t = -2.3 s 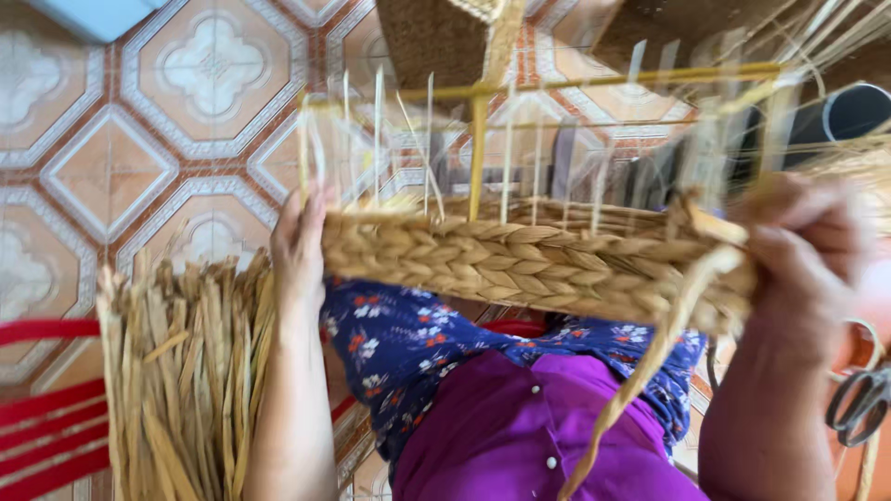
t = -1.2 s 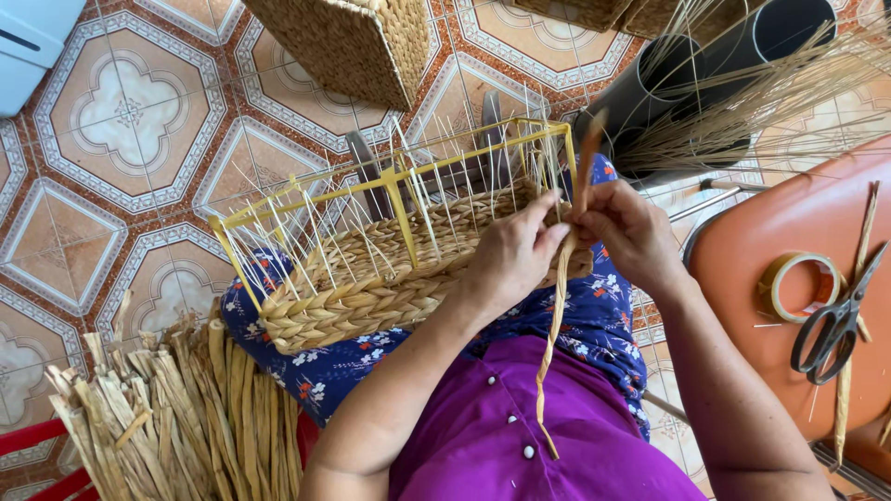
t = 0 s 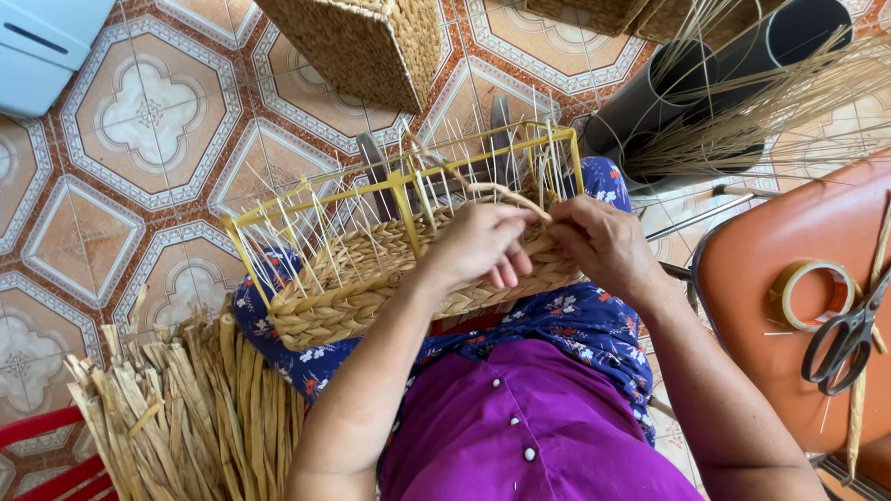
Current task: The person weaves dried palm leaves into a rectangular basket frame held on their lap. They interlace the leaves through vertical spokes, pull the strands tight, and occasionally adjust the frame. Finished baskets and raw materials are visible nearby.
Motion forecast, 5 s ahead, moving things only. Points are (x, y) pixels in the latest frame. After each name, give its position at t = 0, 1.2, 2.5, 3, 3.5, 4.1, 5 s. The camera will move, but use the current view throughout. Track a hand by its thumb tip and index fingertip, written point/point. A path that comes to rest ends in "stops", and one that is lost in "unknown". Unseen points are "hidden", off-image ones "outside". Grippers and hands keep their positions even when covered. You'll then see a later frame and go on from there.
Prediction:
rectangular woven basket with yellow wire frame: (415, 234) (458, 233) (459, 225) (455, 225) (425, 238) (412, 234) (415, 237)
short twisted dried leaf strand: (487, 188) (555, 289) (560, 263) (552, 270) (532, 288) (529, 303) (547, 285)
long dried leaf strand: hidden hidden hidden hidden hidden (352, 319) (321, 387)
left hand: (519, 220)/(537, 221) (360, 304)/(364, 279) (226, 367)/(217, 368) (178, 352)/(186, 355) (168, 301)/(192, 266) (547, 242)/(543, 231) (548, 263)/(533, 226)
right hand: (553, 231)/(558, 219) (590, 222)/(591, 206) (612, 206)/(606, 210) (605, 205)/(600, 208) (602, 217)/(595, 204) (576, 251)/(581, 244) (551, 209)/(560, 202)

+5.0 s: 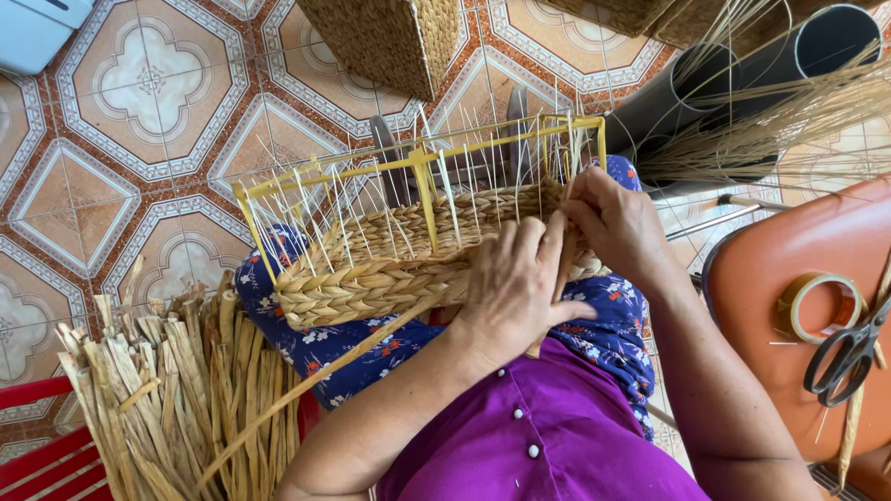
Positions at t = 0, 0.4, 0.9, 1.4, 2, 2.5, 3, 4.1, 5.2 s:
short twisted dried leaf strand: (560, 278) (515, 257) (577, 166) hidden hidden (523, 247) (524, 299) (482, 212) hidden
long dried leaf strand: (327, 369) (289, 408) (315, 397) (282, 383) (237, 364) (516, 104) (356, 259) (313, 412) (275, 404)
left hand: (563, 256)/(550, 218) (520, 231)/(514, 227) (558, 221)/(556, 217) (529, 271)/(531, 227) (500, 232)/(508, 214) (530, 210)/(528, 205) (492, 244)/(477, 231) (514, 229)/(512, 215) (471, 270)/(480, 236)
right hand: (568, 202)/(577, 196) (551, 235)/(549, 216) (564, 215)/(562, 209) (551, 218)/(553, 207) (539, 247)/(530, 219) (556, 220)/(553, 216) (536, 228)/(531, 218) (522, 227)/(532, 220) (533, 225)/(526, 217)

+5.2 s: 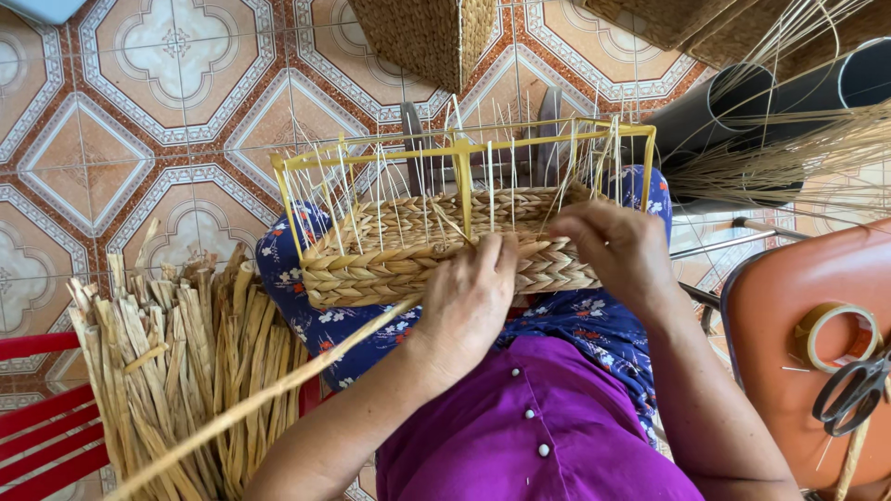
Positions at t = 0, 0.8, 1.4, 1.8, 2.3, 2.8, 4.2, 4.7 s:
rectangular woven basket with yellow wire frame: (466, 216) (466, 216) (466, 216) (471, 216) (467, 216) (467, 215) (501, 209) (518, 200)
long dried leaf strand: (285, 383) (312, 106) (544, 87) (248, 232) (306, 305) (284, 329) (407, 331) (440, 326)
left hand: (491, 268)/(503, 234) (502, 252)/(497, 231) (528, 229)/(518, 235) (484, 247)/(466, 234) (490, 242)/(488, 230) (499, 250)/(479, 235) (112, 332)/(109, 324) (158, 349)/(152, 348)
right hand: (559, 228)/(552, 220) (529, 232)/(536, 221) (538, 219)/(541, 217) (517, 234)/(514, 223) (527, 214)/(527, 202) (502, 229)/(506, 216) (649, 200)/(648, 180) (663, 190)/(652, 182)

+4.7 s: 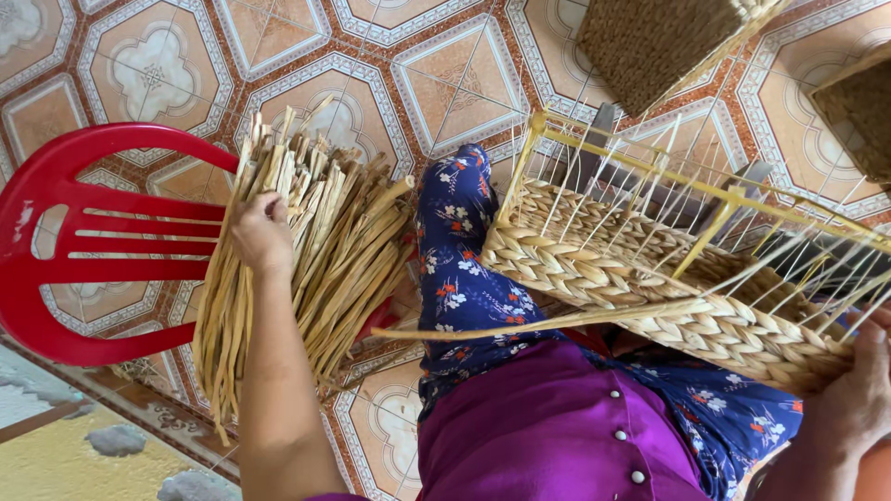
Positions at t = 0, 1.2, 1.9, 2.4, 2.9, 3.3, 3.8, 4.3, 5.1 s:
rectangular woven basket with yellow wire frame: (689, 257) (715, 258) (697, 257) (700, 259) (696, 258) (702, 263) (701, 260) (697, 259) (691, 258)
long dried leaf strand: (536, 326) (500, 266) (473, 286) (488, 281) (433, 283) (673, 133) (761, 163) (844, 197) (640, 254)
long dried leaf strand: hidden (456, 331) hidden hidden hidden hidden (519, 386) (562, 356) (549, 357)
left hand: (282, 204)/(278, 201) (720, 330)/(747, 296) (697, 300)/(706, 287) (700, 300)/(697, 284) (645, 287)/(644, 281) (676, 317)/(676, 278) (671, 287)/(682, 265) (663, 231)/(670, 217) (591, 258)/(597, 254)
right hand: (871, 334)/(863, 319) (735, 302)/(759, 277) (724, 329)/(737, 328) (732, 304)/(735, 302) (760, 282)/(753, 279) (700, 279)/(714, 271) (702, 268)/(722, 263) (689, 270)/(699, 265) (779, 316)/(774, 308)

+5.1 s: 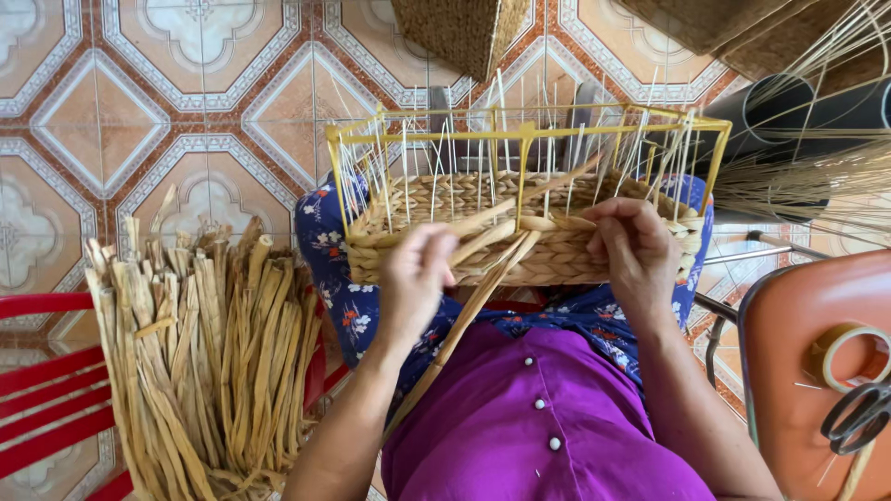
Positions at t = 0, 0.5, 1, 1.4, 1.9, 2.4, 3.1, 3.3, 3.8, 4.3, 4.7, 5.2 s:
rectangular woven basket with yellow wire frame: (522, 202) (511, 198) (520, 198) (527, 200) (536, 200) (538, 182) (526, 200) (525, 198) (530, 196) stops
long dried leaf strand: (480, 218) (409, 240) (307, 261) (320, 268) (325, 242) (330, 216) (300, 230) (331, 156) (557, 317) (431, 244) (406, 248) (411, 249)
long dried leaf strand: (445, 348) (448, 345) (507, 260) (288, 343) (274, 132) (452, 276) (300, 220) (316, 232) (320, 251) (301, 263) (328, 250) (330, 252)
left hand: (439, 242)/(446, 235) (349, 250)/(355, 251) (508, 288)/(495, 233) (481, 227)/(481, 216) (506, 198)/(507, 201) (464, 209)/(457, 196) (460, 220)/(443, 208) (474, 210)/(457, 209) (475, 211)/(480, 217) (418, 234)/(400, 221) (517, 416)/(523, 390) (517, 480)/(522, 472)
right hand: (610, 220)/(602, 215) (684, 219)/(677, 212) (546, 220)/(538, 205) (505, 235)/(504, 208) (531, 209)/(530, 193) (509, 206)/(509, 194) (481, 227)/(481, 209) (486, 210)/(489, 200) (495, 201)/(491, 195) (485, 206)/(492, 195) stops

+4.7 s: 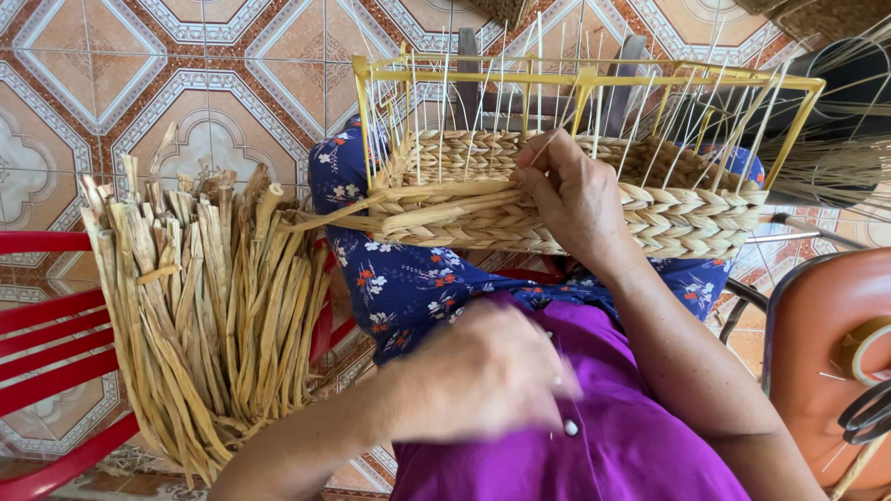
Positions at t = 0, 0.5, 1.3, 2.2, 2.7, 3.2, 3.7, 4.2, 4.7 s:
long dried leaf strand: (432, 214) (436, 216) (315, 211) (317, 167) (316, 222) (351, 91) (353, 128) (308, 241) (410, 167)
long dried leaf strand: (348, 210) (350, 212) (293, 219) (313, 299) (341, 377) (278, 205) (304, 238) (297, 209) (168, 118)
left hand: (545, 401)/(553, 376) (546, 470)/(550, 461) (451, 208)/(451, 187) (452, 193)/(432, 144) (448, 219)/(453, 178) (460, 189)/(433, 189) (466, 197)/(467, 185) (426, 217)/(431, 179) (384, 192)/(370, 170)
right hand: (522, 172)/(531, 160) (523, 174)/(534, 161) (496, 204)/(496, 178) (494, 187)/(490, 169) (502, 165)/(506, 153) (476, 175)/(480, 167) (482, 172)/(480, 168) (485, 160)/(489, 146) (449, 176)/(451, 165)

